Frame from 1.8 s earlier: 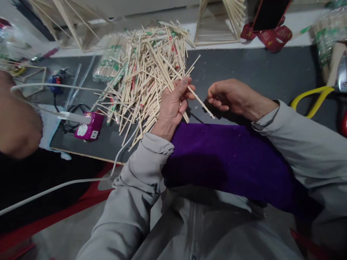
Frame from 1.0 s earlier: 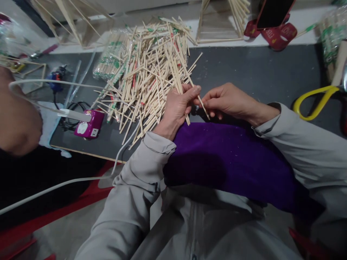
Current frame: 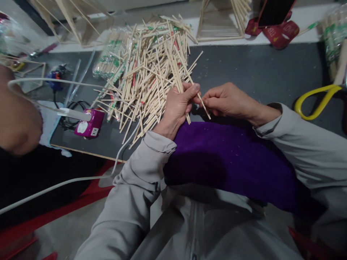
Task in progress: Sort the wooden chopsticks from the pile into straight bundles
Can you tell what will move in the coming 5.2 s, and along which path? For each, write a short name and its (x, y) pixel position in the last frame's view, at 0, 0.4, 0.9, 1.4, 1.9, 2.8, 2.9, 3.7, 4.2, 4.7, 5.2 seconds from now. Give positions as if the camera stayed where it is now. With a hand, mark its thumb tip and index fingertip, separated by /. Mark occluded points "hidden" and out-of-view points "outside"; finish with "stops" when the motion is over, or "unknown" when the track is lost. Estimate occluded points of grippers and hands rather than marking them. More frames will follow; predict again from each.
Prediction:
left hand: (203, 81)/(196, 91) (203, 80)/(197, 91) (188, 75)/(190, 80) (192, 73)/(190, 83) (198, 75)/(195, 82) (194, 76)/(191, 84) (194, 76)/(192, 84) (184, 70)/(191, 87) stops
right hand: (198, 105)/(204, 110) (199, 105)/(207, 110) (206, 96)/(212, 100) (198, 106)/(203, 110) (202, 106)/(207, 111) (199, 106)/(202, 112) (200, 106)/(202, 112) (206, 105)/(208, 108) (205, 118)/(205, 117) (202, 103)/(205, 104) (201, 101)/(204, 104)

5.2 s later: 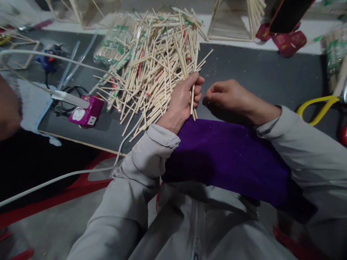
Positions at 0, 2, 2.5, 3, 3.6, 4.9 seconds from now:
bundle of wooden chopsticks: (189, 79) (199, 80) (195, 89) (196, 90) (197, 86) (208, 88)
left hand: (196, 67)/(202, 83) (209, 86)/(216, 81) (206, 88)/(211, 83) (212, 82)/(213, 85) (215, 84)/(209, 92) (228, 94)/(215, 101)

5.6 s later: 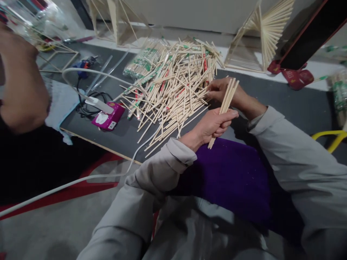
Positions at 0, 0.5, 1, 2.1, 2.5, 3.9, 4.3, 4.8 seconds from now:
bundle of wooden chopsticks: (223, 112) (198, 102) (200, 102) (203, 101) (203, 102) (212, 107) (202, 103) (200, 106)
single wooden chopstick: hidden (216, 79) (212, 102) (215, 101) (214, 103) (213, 117) hidden hidden
left hand: (240, 113)/(235, 118) (212, 94)/(212, 94) (220, 95)/(213, 101) (219, 93)/(219, 96) (217, 93)/(219, 95) (225, 108)/(226, 112) (213, 100)/(212, 103) (209, 98)/(212, 99)
right hand: (209, 96)/(208, 95) (243, 94)/(244, 95) (221, 125)/(218, 129) (226, 110)/(231, 118) (215, 133)/(224, 137) (236, 84)/(233, 87) (220, 74)/(221, 75) (221, 89)/(226, 95)

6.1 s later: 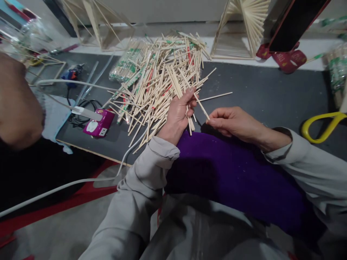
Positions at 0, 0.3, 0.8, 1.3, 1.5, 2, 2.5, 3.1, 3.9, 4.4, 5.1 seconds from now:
bundle of wooden chopsticks: (182, 100) (185, 100) (195, 105) (198, 105) (198, 105) (202, 105) (201, 106) (202, 107) (202, 109) (204, 110) (197, 105)
rough-tipped wooden chopstick: (197, 99) (201, 105) (209, 111) (213, 112) (213, 112) (214, 114) (215, 113) (214, 115) (213, 119) (214, 119) (209, 113)
left hand: (197, 86)/(196, 91) (202, 89)/(198, 96) (216, 99)/(206, 106) (221, 101)/(208, 108) (222, 101)/(213, 108) (223, 109)/(214, 115) (222, 105)/(217, 112) (224, 108)/(214, 113) (222, 111)/(213, 115) (223, 113)/(215, 117) (215, 103)/(211, 110)
right hand: (207, 123)/(211, 126) (211, 118)/(209, 120) (208, 110)/(215, 117) (210, 113)/(217, 117) (219, 104)/(221, 105) (215, 98)/(216, 105) (226, 92)/(229, 96) (218, 94)/(222, 98) (224, 92)/(224, 97) (217, 96)/(222, 98) (216, 98)/(217, 100)

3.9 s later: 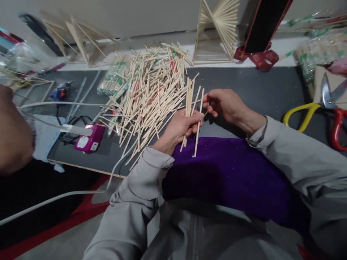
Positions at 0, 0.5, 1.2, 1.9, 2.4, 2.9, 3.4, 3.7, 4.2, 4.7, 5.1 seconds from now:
bundle of wooden chopsticks: (188, 114) (190, 115) (182, 111) (188, 111) (184, 113) (166, 107) (170, 107) (171, 107) (169, 107) (172, 106) (176, 108)
rough-tipped wooden chopstick: (199, 123) (200, 123) (195, 117) (199, 117) (197, 116) (182, 109) (188, 112) (189, 112) (186, 112) (190, 114) (192, 115)
left hand: (206, 114)/(199, 119) (208, 116)/(200, 120) (198, 107)/(196, 115) (205, 110)/(201, 118) (201, 107)/(201, 113) (178, 93)/(177, 101) (186, 96)/(184, 104) (187, 96)/(186, 104) (183, 95)/(183, 102) (189, 98)/(186, 107) (194, 99)/(190, 108)
right hand: (206, 96)/(206, 100) (200, 100)/(205, 103) (200, 102)/(201, 104) (199, 107)/(200, 108) (201, 112)/(203, 114) (201, 121)/(201, 119) (194, 124)/(195, 127) (194, 125)/(195, 128) (196, 120)/(199, 125) (195, 124)/(195, 127) (197, 126)/(197, 129)

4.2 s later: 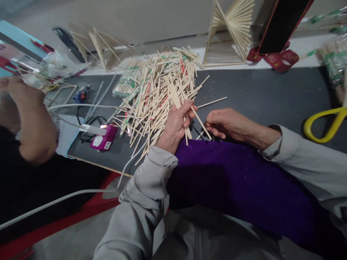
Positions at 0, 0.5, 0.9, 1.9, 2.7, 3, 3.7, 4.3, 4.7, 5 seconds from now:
bundle of wooden chopsticks: (179, 109) (183, 109) (186, 111) (167, 106) (159, 97) (177, 110) (201, 85) (181, 104) (179, 104) (189, 113)
rough-tipped wooden chopstick: (196, 115) (200, 116) (203, 118) (188, 106) (188, 101) (184, 114) hidden hidden hidden hidden
single wooden chopstick: (211, 103) (211, 103) (211, 103) (211, 103) (211, 103) (211, 103) (208, 84) (198, 102) (190, 101) (200, 114)
left hand: (194, 98)/(194, 104) (200, 101)/(197, 109) (205, 101)/(200, 110) (179, 92)/(179, 97) (183, 89)/(182, 99) (174, 88)/(181, 98) (198, 92)/(200, 95) (192, 90)/(192, 95) (192, 93)/(193, 93) (205, 114)/(211, 109)
right hand: (206, 123)/(209, 128) (205, 127)/(205, 130) (207, 129)/(208, 133) (206, 126)/(203, 124) (216, 120)/(215, 123) (227, 96)/(229, 100) (229, 95)/(229, 99) (209, 112)/(208, 118) (215, 117)/(215, 122) (227, 100)/(223, 96)

